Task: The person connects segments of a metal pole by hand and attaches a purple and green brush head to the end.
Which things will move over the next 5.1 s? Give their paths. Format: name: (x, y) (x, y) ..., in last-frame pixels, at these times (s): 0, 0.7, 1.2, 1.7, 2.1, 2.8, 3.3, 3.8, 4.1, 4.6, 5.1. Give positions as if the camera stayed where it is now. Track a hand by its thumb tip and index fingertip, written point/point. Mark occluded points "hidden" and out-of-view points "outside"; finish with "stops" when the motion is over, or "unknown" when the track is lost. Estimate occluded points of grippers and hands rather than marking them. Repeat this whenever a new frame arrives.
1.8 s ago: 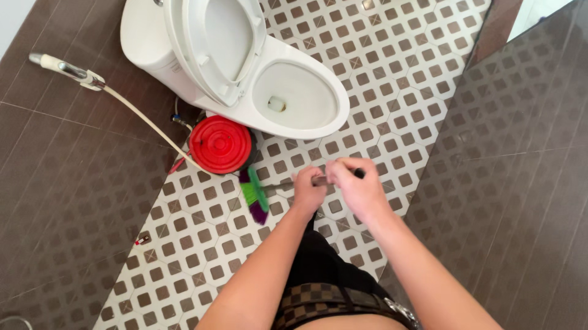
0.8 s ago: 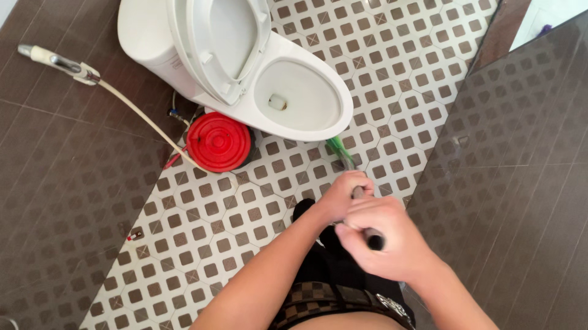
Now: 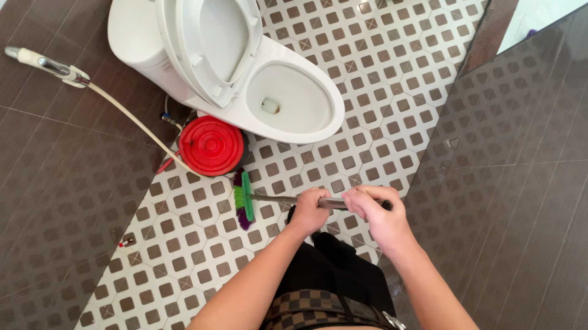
green and purple broom with metal handle: (274, 199) (371, 164) (324, 192) (289, 200) (333, 179) (340, 168) (294, 193) (340, 166) (361, 158) (318, 186) (303, 194)
left hand: (325, 211)/(327, 203) (382, 198)/(371, 194) (366, 219)/(373, 213) (324, 218)/(330, 212) (356, 212)/(353, 208) (367, 203)/(374, 196) (329, 212)/(339, 205) (374, 199)/(372, 190) (383, 194)/(376, 187) (352, 211)/(359, 201) (343, 212)/(345, 205)
right hand: (352, 191)/(358, 211) (349, 224)/(366, 234) (425, 216)/(430, 242) (358, 208)/(363, 229) (356, 225)/(379, 229) (411, 201)/(428, 219) (359, 197)/(360, 210) (388, 198)/(402, 212) (369, 209)/(396, 220) (390, 213)/(408, 233) (368, 202)/(370, 215)

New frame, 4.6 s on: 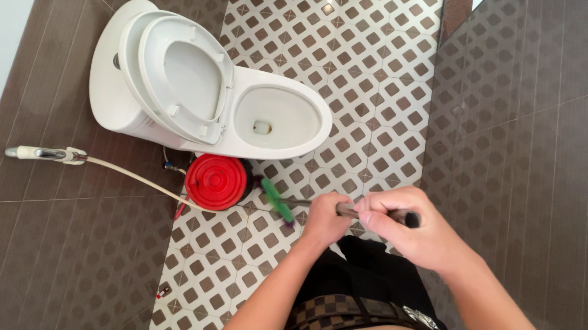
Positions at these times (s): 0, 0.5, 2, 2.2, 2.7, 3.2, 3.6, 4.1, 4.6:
green and purple broom with metal handle: (300, 203) (293, 212) (396, 278) (397, 317) (408, 294) (405, 200) (404, 122) (452, 74) (408, 171)
left hand: (347, 216)/(351, 204) (343, 218)/(344, 210) (442, 307)/(458, 266) outside outside/(442, 324) (411, 138)/(379, 158) (428, 121)/(401, 131) outside/(393, 22) (442, 99)/(409, 110)
right hand: (363, 216)/(386, 232) (349, 208)/(355, 219) (424, 269)/(402, 261) (405, 278)/(389, 275) (395, 272)/(389, 268) (358, 186)/(363, 188) (363, 134)/(363, 143) (369, 122)/(378, 135) (367, 152)/(373, 154)

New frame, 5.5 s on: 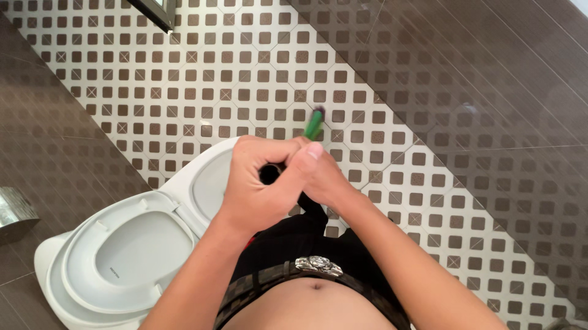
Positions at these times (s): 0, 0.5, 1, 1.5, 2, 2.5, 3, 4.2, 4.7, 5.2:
green and purple broom with metal handle: (311, 134) (334, 177) (351, 174) (317, 147) (327, 141) (377, 187) (370, 183) (355, 184) (372, 193) (315, 152)
left hand: (313, 152)/(298, 182) (308, 142)/(294, 173) (322, 167)/(318, 185) (378, 212)/(349, 230) (335, 171)/(316, 199) (343, 176)/(333, 196) (349, 166)/(345, 185) (302, 161)/(287, 194) (325, 188)/(320, 207) (345, 193)/(326, 211)
right hand: (282, 160)/(283, 159) (326, 185)/(331, 176) (306, 184)/(302, 180) (318, 186)/(318, 184) (300, 180)/(299, 169) (334, 196)/(337, 184) (321, 180)/(322, 175) (305, 191)/(314, 187) (330, 206)/(338, 198) (301, 173)/(300, 171)

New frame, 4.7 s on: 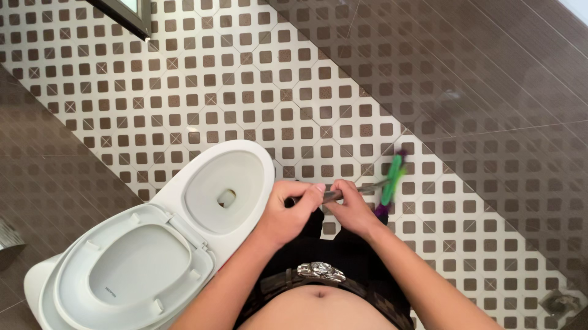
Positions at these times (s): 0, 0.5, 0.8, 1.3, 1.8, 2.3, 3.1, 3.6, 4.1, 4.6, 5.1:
green and purple broom with metal handle: (366, 188) (305, 151) (285, 136) (383, 130) (444, 102) (412, 74) (401, 91) (410, 113) (325, 67) (360, 68) (361, 123)
left hand: (319, 188)/(316, 206) (340, 192)/(322, 212) (338, 187)/(321, 210) (353, 151)/(333, 182) (453, 68)/(446, 97) (422, 69)/(410, 101) (354, 90)/(360, 126) (355, 84)/(354, 118) (375, 79)/(369, 107) (322, 71)/(330, 113) (341, 76)/(344, 113)
right hand: (326, 204)/(333, 194) (294, 174)/(292, 172) (282, 171)/(284, 168) (331, 162)/(338, 159) (390, 131)/(382, 124) (366, 128)/(375, 120) (363, 137)/(357, 133) (360, 143)/(358, 142) (315, 121)/(318, 113) (328, 119)/(324, 114) (361, 145)/(354, 143)

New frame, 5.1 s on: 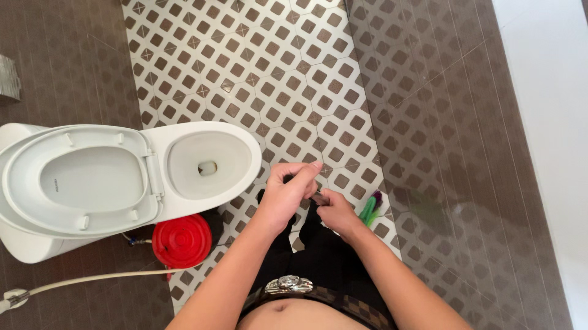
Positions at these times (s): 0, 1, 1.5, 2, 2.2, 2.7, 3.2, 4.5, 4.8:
green and purple broom with metal handle: (323, 200) (325, 162) (364, 209) (346, 182) (319, 155) (330, 167) (360, 207) (273, 121) (294, 137)
left hand: (317, 163)/(301, 192) (276, 158)/(267, 191) (319, 163)/(303, 193) (323, 172)/(322, 189) (333, 193)/(318, 212) (286, 164)/(285, 194) (321, 177)/(314, 202) (265, 156)/(251, 180) (244, 162)/(233, 192)
right hand: (322, 212)/(317, 207) (294, 178)/(290, 174) (321, 206)/(326, 202) (302, 184)/(302, 181) (300, 179)/(306, 180) (297, 178)/(290, 172) (325, 203)/(328, 198) (253, 158)/(261, 148) (266, 166)/(266, 156)

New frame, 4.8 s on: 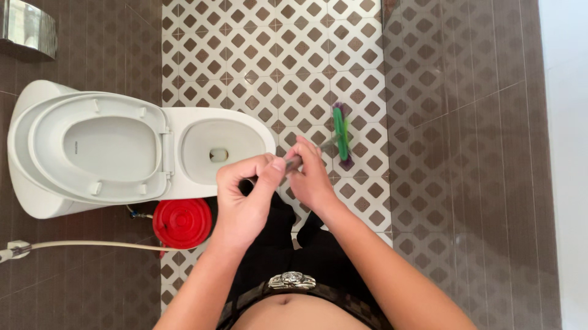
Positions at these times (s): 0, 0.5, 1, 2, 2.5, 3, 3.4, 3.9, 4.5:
green and purple broom with metal handle: (325, 145) (363, 178) (333, 150) (267, 221) outside outside (249, 277) outside outside
left hand: (279, 162)/(264, 190) (324, 168)/(323, 193) (344, 178)/(331, 199) (241, 274)/(241, 286) outside outside outside/(278, 314) outside outside
right hand: (288, 167)/(290, 157) (318, 190)/(335, 177) (313, 180)/(317, 168) (253, 243)/(253, 225) outside outside (255, 328)/(257, 312) outside outside

